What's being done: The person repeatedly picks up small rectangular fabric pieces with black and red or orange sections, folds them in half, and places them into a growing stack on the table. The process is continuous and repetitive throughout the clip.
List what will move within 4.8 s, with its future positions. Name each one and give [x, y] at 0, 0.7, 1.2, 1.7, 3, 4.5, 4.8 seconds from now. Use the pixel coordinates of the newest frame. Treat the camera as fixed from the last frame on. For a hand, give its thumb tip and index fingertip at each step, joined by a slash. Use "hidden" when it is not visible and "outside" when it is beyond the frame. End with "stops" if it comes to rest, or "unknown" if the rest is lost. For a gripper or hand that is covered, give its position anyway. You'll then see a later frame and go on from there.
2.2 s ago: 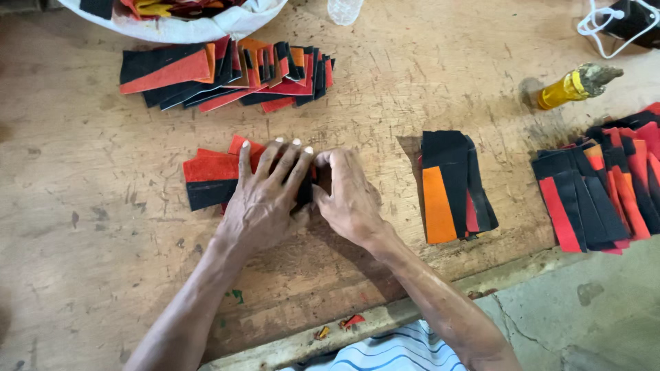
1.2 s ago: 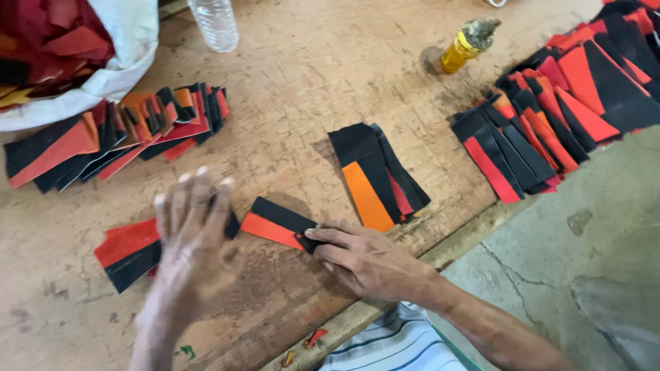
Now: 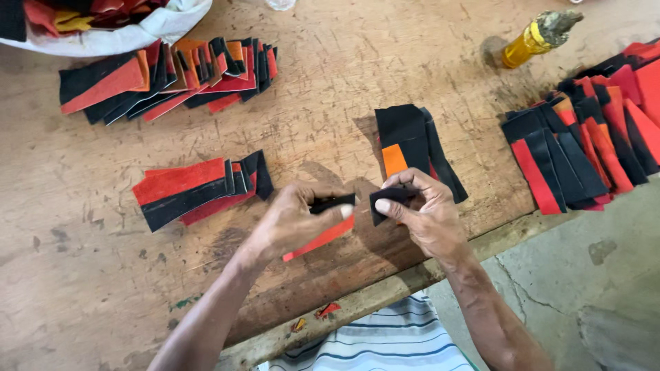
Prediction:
red and black fabric strip: [322, 229] [322, 242] [322, 245] [323, 247] [363, 232] [378, 201] [378, 202]
pointed black fabric scrap: [390, 203] [377, 204] [376, 206] [374, 204] [339, 178] [332, 195] [338, 203]
left hand: [349, 215]/[351, 201] [349, 210]/[355, 202] [350, 213]/[354, 207] [351, 219]/[353, 214] [345, 204]/[348, 190] [350, 201]/[329, 184] [345, 198]/[334, 185]
right hand: [380, 206]/[387, 192] [370, 203]/[371, 188] [367, 206]/[369, 193] [365, 207]/[367, 195] [337, 222]/[350, 188] [365, 200]/[361, 193] [363, 206]/[363, 196]

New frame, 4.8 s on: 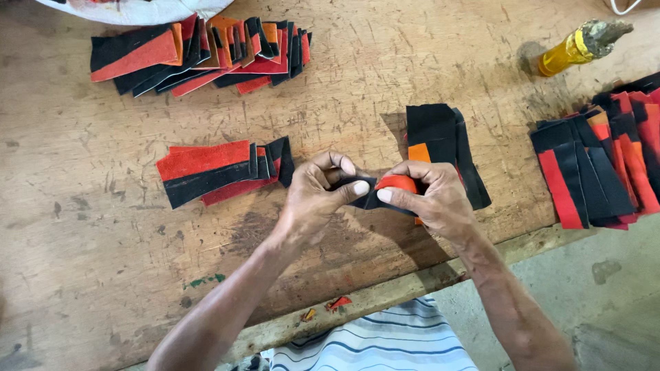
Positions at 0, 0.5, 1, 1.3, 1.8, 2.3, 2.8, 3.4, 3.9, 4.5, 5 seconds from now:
red and black fabric strip: [398, 193] [398, 195] [397, 197] [396, 197] [397, 199] [391, 200] [386, 203] [384, 202] [373, 221] [440, 170] [441, 173]
pointed black fabric scrap: [357, 190] [355, 195] [356, 200] [355, 200] [355, 200] [347, 192] [338, 188] [342, 170] [333, 182] [434, 106] [432, 117]
crimson and black fabric strip: [237, 190] [237, 190] [237, 190] [237, 190] [237, 190] [237, 190] [237, 190] [237, 190] [237, 190] [237, 190] [260, 180]
left hand: [365, 185]/[354, 172] [363, 188]/[356, 171] [366, 192]/[356, 171] [364, 190]/[353, 172] [364, 190]/[351, 174] [362, 191]/[354, 177] [361, 192]/[356, 170] [348, 182]/[342, 148] [362, 195]/[360, 162] [390, 201]/[403, 176] [279, 185]/[266, 143]
right hand: [382, 195]/[383, 185] [384, 197]/[382, 186] [379, 201]/[384, 193] [378, 200]/[384, 195] [380, 202]/[384, 197] [374, 200]/[381, 195] [372, 198]/[372, 194] [382, 186]/[376, 190] [371, 224]/[369, 208] [437, 162]/[466, 136] [311, 188]/[319, 159]

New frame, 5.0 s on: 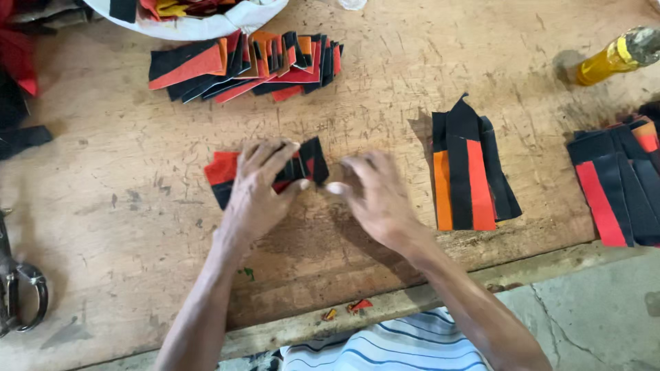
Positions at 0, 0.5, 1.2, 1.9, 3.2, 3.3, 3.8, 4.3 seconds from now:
crimson and black fabric strip: [288, 177] [309, 168] [363, 180] [378, 203] [364, 231] stops
angular black fabric scrap: hidden hidden [383, 180] [383, 238] [413, 231] stops
left hand: [306, 184]/[296, 144] [315, 190]/[307, 144] [269, 155]/[270, 126] [368, 216]/[394, 198] [381, 222]/[391, 197] [381, 226]/[388, 197] stops
right hand: [336, 188]/[345, 161] [322, 183]/[335, 148] [382, 185]/[387, 178] [415, 260]/[397, 250] [405, 218]/[404, 206] stops

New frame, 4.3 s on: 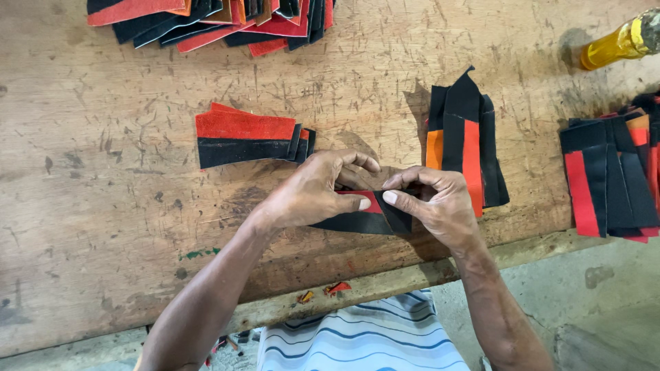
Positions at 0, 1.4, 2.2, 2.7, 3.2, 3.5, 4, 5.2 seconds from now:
crimson and black fabric strip: [354, 215] [356, 216] [404, 203] [402, 197] [401, 201] [402, 200] [402, 202] [402, 209]
angular black fabric scrap: [397, 213] [396, 209] [364, 167] [364, 170] [364, 175] stops
left hand: [365, 207]/[375, 171] [373, 208]/[384, 178] [373, 182]/[375, 153] [370, 171]/[374, 158] [372, 165]/[377, 160] [373, 169]/[376, 161] [375, 172]/[378, 162] [371, 182]/[380, 168]
right hand: [389, 199]/[390, 187] [379, 201]/[376, 186] [387, 184]/[386, 172] [391, 169]/[388, 161] [391, 169]/[389, 166] [390, 172]/[390, 172] [389, 174]/[390, 173] [385, 186]/[392, 186]

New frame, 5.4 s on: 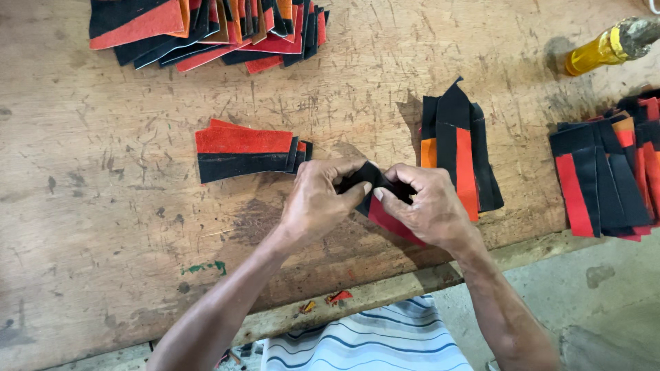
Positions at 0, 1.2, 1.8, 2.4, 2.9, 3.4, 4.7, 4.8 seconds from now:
crimson and black fabric strip: [396, 214] [385, 217] [384, 222] [385, 219] [370, 236] [464, 157] stops
angular black fabric scrap: [360, 181] [360, 177] [354, 184] [353, 175] [348, 189] [451, 107] stops
orange-red and black fabric strip: hidden hidden hidden hidden hidden hidden [354, 182] [338, 185]
left hand: [365, 190]/[372, 175] [366, 173]/[369, 167] [364, 181]/[369, 169] [375, 181]/[371, 172] [365, 195]/[369, 166] [292, 178]/[290, 112] [264, 135]/[272, 91] [305, 143]/[305, 117]
right hand: [378, 193]/[385, 189] [377, 179]/[378, 187] [372, 182]/[373, 184] [372, 197]/[373, 194] [378, 230]/[373, 213] [489, 165]/[502, 150] [385, 205]/[381, 195] [386, 215]/[375, 203]

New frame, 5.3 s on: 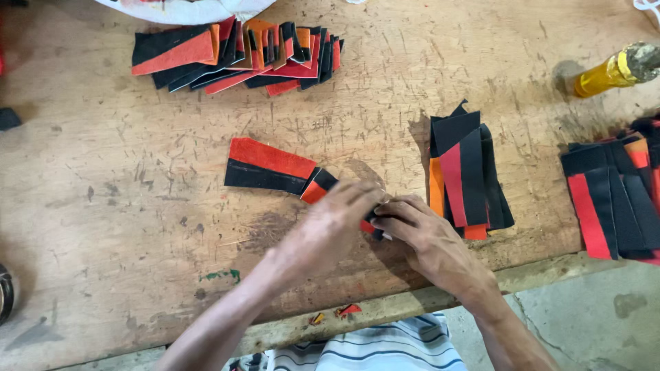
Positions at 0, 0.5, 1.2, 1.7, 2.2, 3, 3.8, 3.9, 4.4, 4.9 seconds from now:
orange-red and black fabric strip: [332, 196] [340, 205] [353, 239] [353, 238] [354, 237] [351, 242] [365, 242] [373, 242] [405, 225] [408, 217]
small black fabric scrap: [378, 225] [423, 240] [409, 223] [402, 219] [400, 220] [399, 224] [382, 192] [373, 196] [373, 207] [374, 203]
left hand: [348, 210]/[381, 186] [359, 226]/[381, 204] [382, 222]/[391, 210] [377, 219]/[386, 210] [378, 218]/[385, 207] [382, 228]/[385, 222] [375, 206]/[380, 192] [369, 209]/[372, 192] [373, 211]/[379, 203] [379, 208]/[382, 197]
right hand: [409, 246]/[378, 223] [415, 251]/[411, 236] [409, 215]/[408, 202] [401, 210]/[398, 197] [400, 210]/[398, 196] [396, 215]/[392, 201] [382, 218]/[390, 193] [385, 218]/[388, 203] [389, 218]/[389, 204] [392, 210]/[393, 203]

